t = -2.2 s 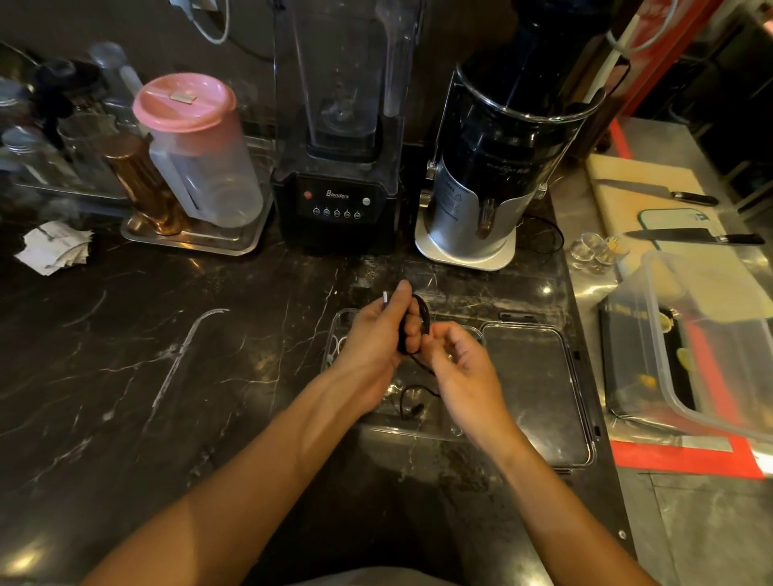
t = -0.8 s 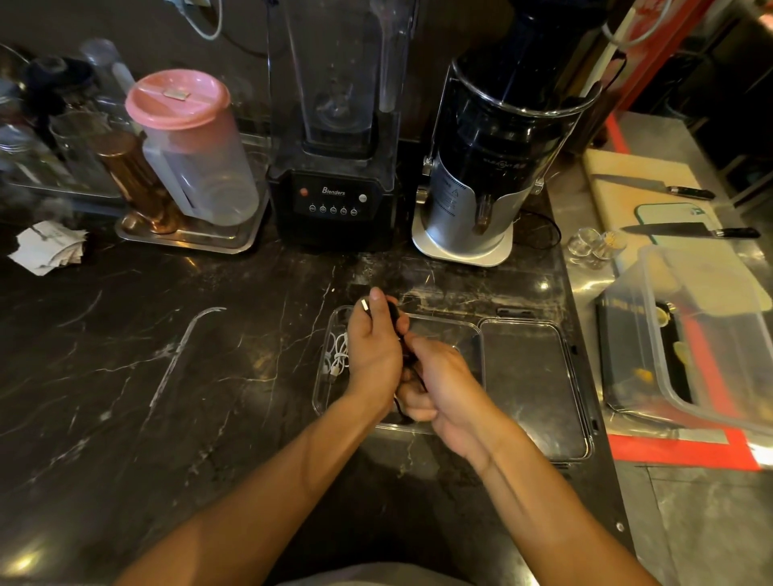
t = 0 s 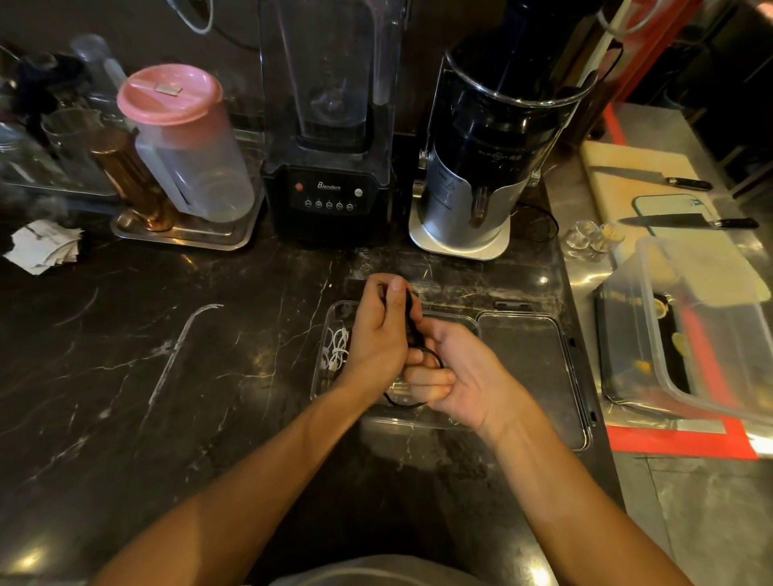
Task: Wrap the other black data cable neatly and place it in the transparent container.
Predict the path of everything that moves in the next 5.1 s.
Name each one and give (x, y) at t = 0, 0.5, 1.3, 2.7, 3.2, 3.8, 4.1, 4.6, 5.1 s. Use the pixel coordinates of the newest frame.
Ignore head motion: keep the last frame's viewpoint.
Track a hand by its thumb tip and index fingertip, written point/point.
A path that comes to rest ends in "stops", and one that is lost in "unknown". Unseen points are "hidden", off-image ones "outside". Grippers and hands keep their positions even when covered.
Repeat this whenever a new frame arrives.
black data cable: (412, 329) (404, 326) (387, 359) (421, 347) (418, 300) (396, 310) (410, 329) (419, 338) (395, 333)
left hand: (396, 283)/(410, 293) (389, 286)/(403, 295) (397, 360)/(393, 359) (415, 332)/(415, 350) (407, 296)/(428, 305) (396, 308)/(398, 309) (410, 326)/(413, 330) (412, 330)/(421, 337) (399, 329)/(403, 330)
right hand: (409, 317)/(403, 339) (401, 332)/(400, 336) (404, 354)/(402, 364) (433, 315)/(436, 321) (433, 300)/(430, 296) (399, 334)/(406, 358) (417, 314)/(424, 325) (416, 330)/(411, 338) (399, 349)/(400, 371)

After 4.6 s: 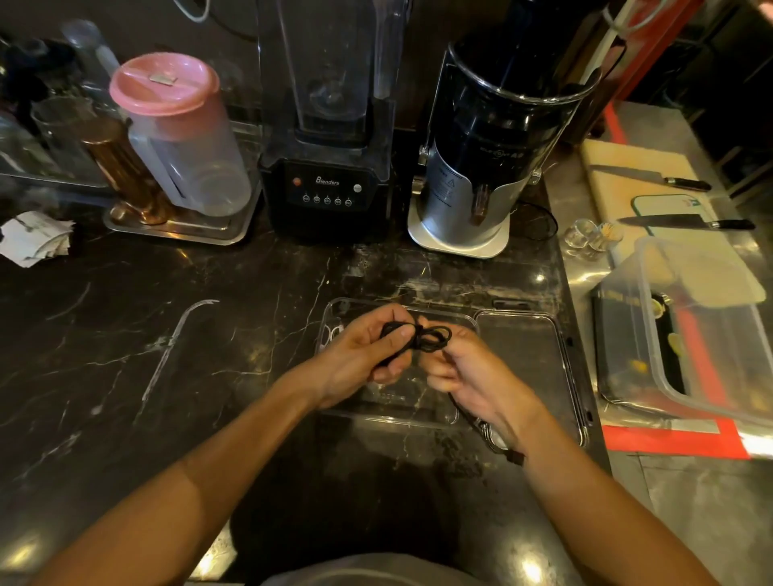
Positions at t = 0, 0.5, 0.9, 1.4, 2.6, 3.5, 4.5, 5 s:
black data cable: (418, 337) (393, 331) (431, 333) (406, 316) (399, 310) (443, 358) (404, 330) (399, 331)
left hand: (412, 329)/(420, 336) (398, 328)/(401, 329) (428, 333)/(442, 336) (400, 312)/(403, 315) (394, 312)/(396, 309) (432, 367)/(447, 349) (403, 315)/(408, 318) (396, 314)/(418, 319)
right hand: (415, 329)/(410, 337) (398, 348)/(398, 370) (431, 298)/(436, 322) (411, 327)/(412, 359) (405, 335)/(401, 327) (428, 326)/(426, 336) (421, 334)/(420, 340) (422, 332)/(415, 325)

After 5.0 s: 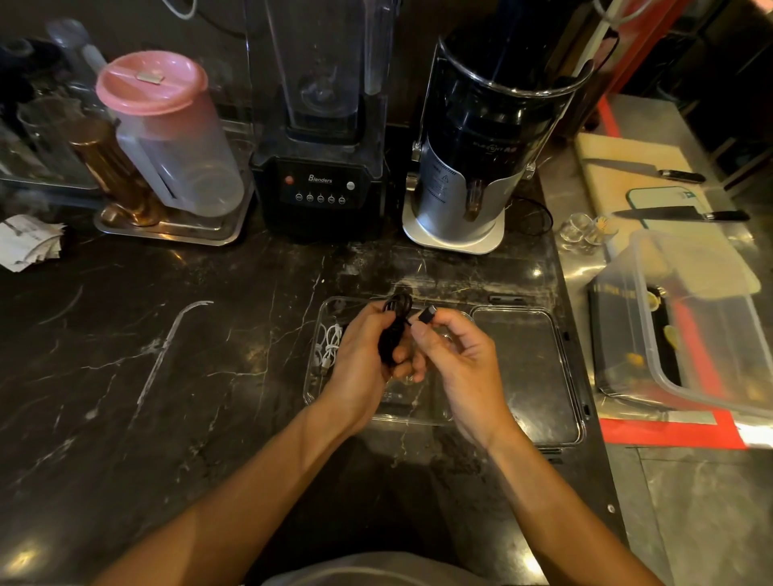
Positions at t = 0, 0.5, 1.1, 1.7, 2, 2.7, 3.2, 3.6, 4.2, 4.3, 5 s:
black data cable: (394, 329) (403, 318) (404, 322) (404, 322) (398, 326) (392, 339) (402, 318) stops
left hand: (391, 312)/(413, 316) (396, 313)/(407, 310) (396, 312)/(410, 316) (404, 316)/(403, 316) (397, 309)/(409, 312) (394, 316)/(409, 315) (396, 304)/(398, 295) (419, 320)/(416, 318) (402, 307)/(411, 311) (403, 306)/(412, 308) (403, 312)/(407, 310)
right hand: (417, 329)/(409, 322) (419, 327)/(405, 325) (429, 322)/(415, 324) (431, 318)/(418, 325) (427, 321)/(413, 320) (421, 324)/(406, 326) (422, 323)/(406, 320) (425, 323)/(407, 328) (422, 318)/(406, 332) (421, 317)/(405, 335) (406, 320)/(398, 340)

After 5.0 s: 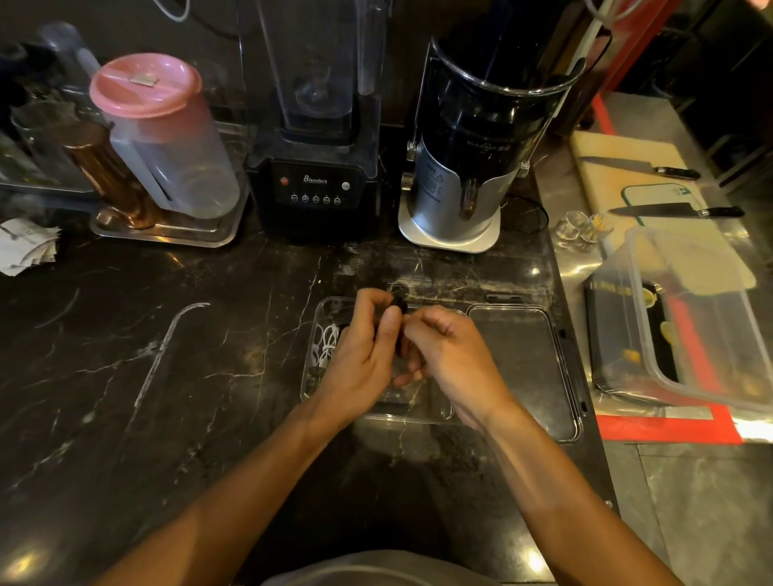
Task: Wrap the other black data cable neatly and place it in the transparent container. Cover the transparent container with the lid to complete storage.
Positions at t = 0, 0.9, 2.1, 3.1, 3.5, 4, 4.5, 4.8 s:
black data cable: (400, 317) (401, 336) (392, 340) (369, 350) (364, 346) (357, 349) (351, 351) (351, 351)
left hand: (397, 311)/(401, 309) (393, 312)/(407, 273) (389, 321)/(414, 345) (357, 345)/(370, 345) (358, 347)/(367, 352) (380, 323)/(385, 315) (530, 357)/(512, 326) (525, 362)/(490, 323)
right hand: (401, 319)/(393, 339) (408, 321)/(385, 328) (413, 314)/(402, 339) (376, 343)/(371, 344) (375, 348)/(369, 349) (401, 336)/(390, 338) (559, 365)/(561, 364) (569, 384)/(582, 381)

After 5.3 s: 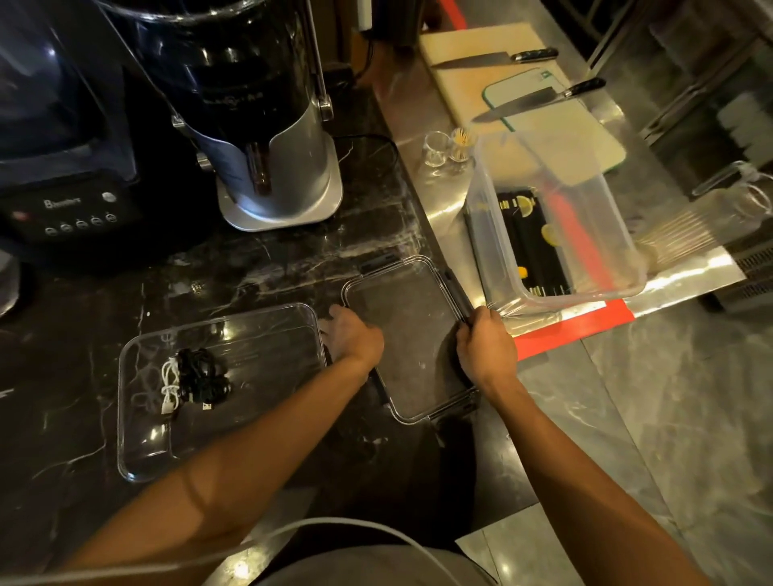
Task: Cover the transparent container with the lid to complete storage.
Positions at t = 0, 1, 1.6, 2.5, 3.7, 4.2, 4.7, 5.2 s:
transparent lid with dark clips: (412, 340) (380, 286) (199, 286) (235, 381) (227, 374) (242, 367) (244, 369) (240, 350)
left hand: (362, 329)/(340, 314) (285, 245)/(292, 220) (12, 329)/(57, 320) (115, 419)/(105, 415) (120, 357)/(119, 320) (226, 320)/(226, 286) (217, 292)/(223, 283) (222, 289)/(228, 283)
right hand: (464, 327)/(472, 325) (437, 362)/(428, 317) (287, 309)/(276, 313) (325, 345)/(322, 364) (267, 364)/(303, 316) (253, 441)/(261, 388) (255, 438)/(262, 387) (251, 412)/(258, 366)

